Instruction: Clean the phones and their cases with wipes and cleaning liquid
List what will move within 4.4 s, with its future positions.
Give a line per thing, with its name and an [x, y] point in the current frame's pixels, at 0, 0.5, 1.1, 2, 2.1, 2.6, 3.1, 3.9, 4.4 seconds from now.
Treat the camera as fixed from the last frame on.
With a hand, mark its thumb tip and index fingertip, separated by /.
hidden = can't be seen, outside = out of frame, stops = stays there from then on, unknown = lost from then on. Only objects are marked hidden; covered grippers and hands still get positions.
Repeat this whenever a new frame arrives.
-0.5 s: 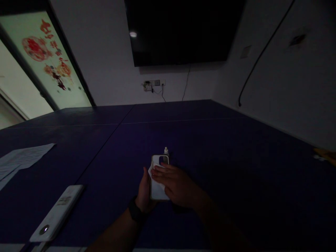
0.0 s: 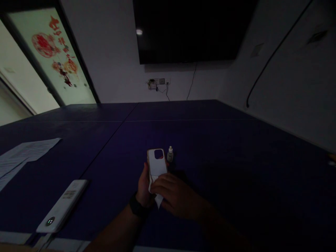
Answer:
phone case with tan rim and printed back: [158, 169] [160, 170] [162, 172] [170, 184] [170, 182] [169, 183] [167, 177] [159, 170] [158, 170]
white wipe: [157, 195] [167, 187] [168, 178] [170, 167] [172, 165] [168, 173] [166, 179] [164, 198] [167, 184]
left hand: [147, 161]/[165, 164] [152, 160]/[167, 163] [160, 164]/[168, 162] [163, 170]/[178, 173] [162, 170]/[177, 173] [163, 169]/[176, 175] [159, 167]/[174, 167] [149, 162]/[166, 164] [148, 160]/[165, 164]
right hand: [158, 199]/[149, 193] [164, 185]/[164, 189] [166, 180]/[165, 183] [173, 172]/[165, 169] [175, 170]/[168, 165] [172, 177]/[165, 173] [166, 179]/[159, 172] [162, 201]/[155, 197] [167, 186]/[165, 191]

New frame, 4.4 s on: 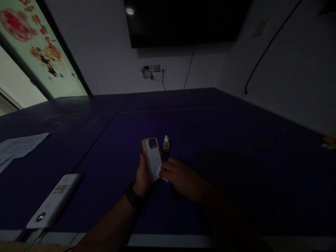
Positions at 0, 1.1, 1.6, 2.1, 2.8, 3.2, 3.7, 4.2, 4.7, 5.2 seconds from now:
phone case with tan rim and printed back: [153, 160] [159, 166] [159, 164] [162, 165] [163, 167] [160, 171] [161, 172] [158, 171] [153, 165] [153, 165]
white wipe: [163, 174] [162, 177] [168, 161] [173, 161] [170, 169] [170, 175] [172, 180] [167, 186] [160, 185] [163, 192]
left hand: [142, 151]/[160, 153] [158, 159]/[166, 162] [154, 155]/[167, 162] [164, 182]/[160, 150] [160, 185]/[160, 154] [155, 190]/[159, 159] [155, 188]/[160, 158] [154, 186]/[160, 156] [141, 167]/[150, 147] [140, 158]/[149, 144]
right hand: [163, 175]/[161, 180] [161, 177]/[160, 182] [170, 165]/[163, 167] [169, 151]/[167, 152] [166, 159]/[164, 157] [164, 168]/[163, 163] [165, 175]/[162, 171] [161, 180]/[158, 181] [160, 181]/[150, 183] [163, 190]/[153, 194]

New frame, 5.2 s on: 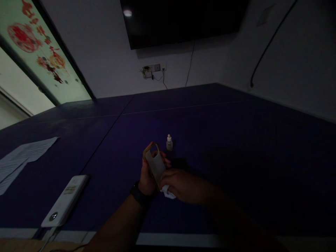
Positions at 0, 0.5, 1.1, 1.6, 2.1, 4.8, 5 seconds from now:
phone case with tan rim and printed back: [156, 165] [154, 164] [162, 172] [159, 168] [161, 164] [158, 164] [159, 166]
white wipe: [168, 192] [163, 183] [169, 159] [166, 174] [172, 157] [162, 174] [161, 189]
left hand: [143, 158]/[151, 144] [141, 153]/[162, 154] [157, 152]/[171, 159] [152, 150]/[165, 159] [151, 147]/[161, 148] [160, 156]/[159, 147] [165, 158]/[162, 146]
right hand: [168, 189]/[158, 194] [164, 184]/[160, 189] [171, 163]/[165, 162] [168, 176]/[166, 181] [176, 163]/[166, 160] [166, 178]/[153, 179] [163, 188]/[152, 190]

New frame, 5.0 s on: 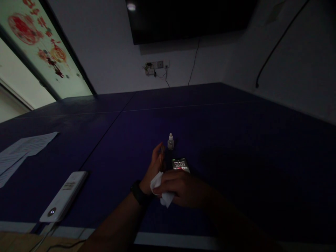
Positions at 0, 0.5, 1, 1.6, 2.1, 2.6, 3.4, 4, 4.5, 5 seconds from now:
phone case with tan rim and printed back: [160, 165] [162, 176] [162, 170] [163, 177] [166, 163] [160, 174] [163, 184] [159, 180] [157, 177] [160, 170]
white wipe: [162, 189] [173, 162] [185, 155] [170, 168] [161, 179] [169, 163] [169, 159] [161, 174] [158, 207] [170, 169]
left hand: [166, 158]/[164, 145] [168, 161]/[173, 148] [164, 169]/[168, 147] [173, 180]/[172, 156] [170, 172]/[169, 156] [170, 171]/[170, 161] [168, 155]/[172, 159] unknown
right hand: [164, 188]/[153, 189] [174, 171]/[161, 168] [183, 151]/[178, 147] [174, 172]/[162, 169] [170, 182]/[155, 187] [175, 170]/[160, 169] [175, 163]/[160, 159] [168, 180]/[153, 182] [165, 205]/[150, 216] [169, 175]/[161, 171]

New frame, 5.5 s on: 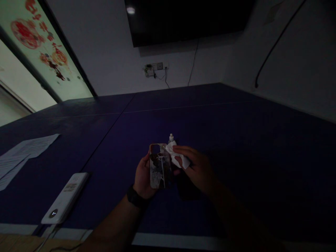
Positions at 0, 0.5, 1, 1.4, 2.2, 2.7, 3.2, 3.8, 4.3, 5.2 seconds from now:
phone case with tan rim and printed back: [160, 166] [162, 171] [164, 171] [163, 171] [164, 172] [164, 173] [160, 169] [159, 166] [159, 167] [163, 172]
white wipe: [177, 155] [167, 171] [172, 161] [173, 166] [168, 171] [170, 177] [167, 182] [162, 191] [176, 182] [181, 173]
right hand: [177, 160]/[168, 154] [174, 169]/[162, 171] [177, 165]/[165, 165] [173, 167]/[162, 163] [167, 171]/[157, 169] [166, 172]/[157, 171] [163, 180]/[156, 179] [161, 185]/[154, 188] [166, 180]/[161, 184] [171, 174]/[168, 175]

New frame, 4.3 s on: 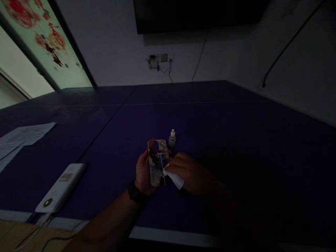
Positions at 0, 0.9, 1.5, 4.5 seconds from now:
phone case with tan rim and printed back: [158, 162] [162, 167] [165, 170] hidden
white wipe: [174, 178] [180, 170] [183, 164] [181, 163]
left hand: [150, 147]/[164, 145] [154, 150]/[162, 143] [158, 152]/[164, 144] unknown
right hand: [165, 176]/[160, 179] [170, 170]/[168, 171] [176, 161]/[169, 160] [173, 152]/[170, 156]

